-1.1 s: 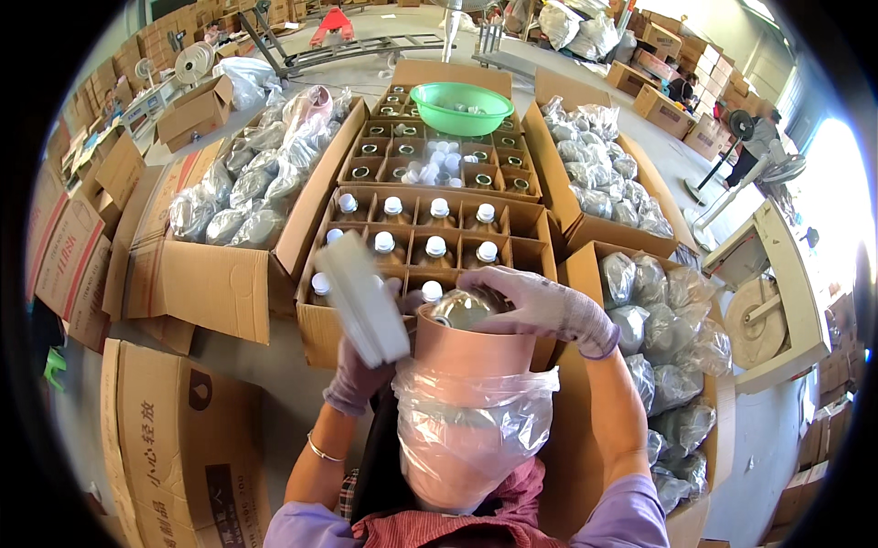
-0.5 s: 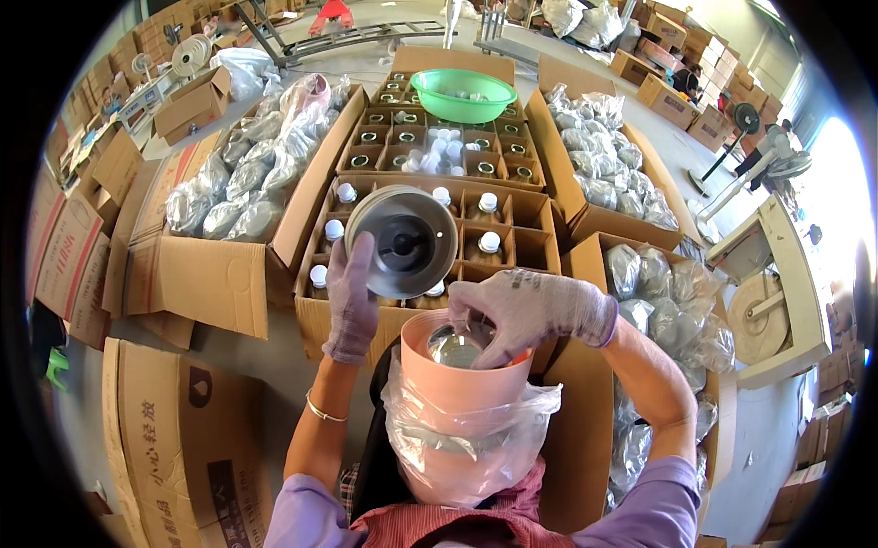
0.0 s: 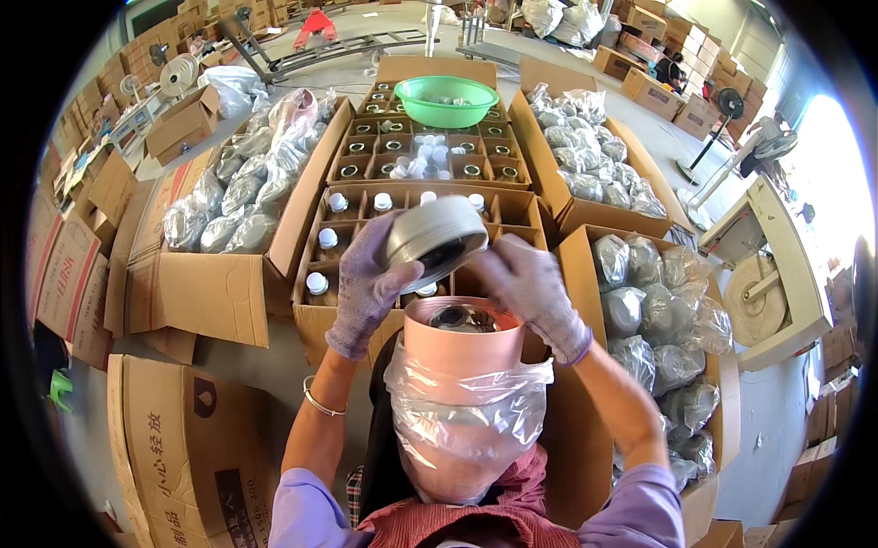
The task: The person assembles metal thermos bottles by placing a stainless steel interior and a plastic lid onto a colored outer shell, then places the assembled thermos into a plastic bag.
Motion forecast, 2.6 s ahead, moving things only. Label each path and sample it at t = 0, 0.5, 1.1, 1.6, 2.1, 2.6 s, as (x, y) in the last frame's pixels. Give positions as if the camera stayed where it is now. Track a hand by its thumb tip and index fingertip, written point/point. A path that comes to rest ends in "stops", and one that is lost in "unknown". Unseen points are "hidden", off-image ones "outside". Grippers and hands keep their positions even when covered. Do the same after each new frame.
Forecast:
pink thermos shell in clear plastic wrap: (462, 395) (466, 404) (472, 435) (505, 430) (512, 443) (505, 434)
grey round plastic lid: (435, 242) (467, 311) (478, 354) (546, 317) (557, 337) (557, 339)
left hand: (420, 253)/(414, 224) (421, 283)/(450, 294) (460, 332)/(474, 324) (507, 479)/(491, 401) (505, 456)/(468, 398) (480, 460)/(463, 372)
right hand: (479, 271)/(495, 280) (533, 313)/(489, 285) (530, 409)/(506, 360) (543, 341)/(557, 316) (562, 362)/(566, 334) (559, 383)/(550, 333)

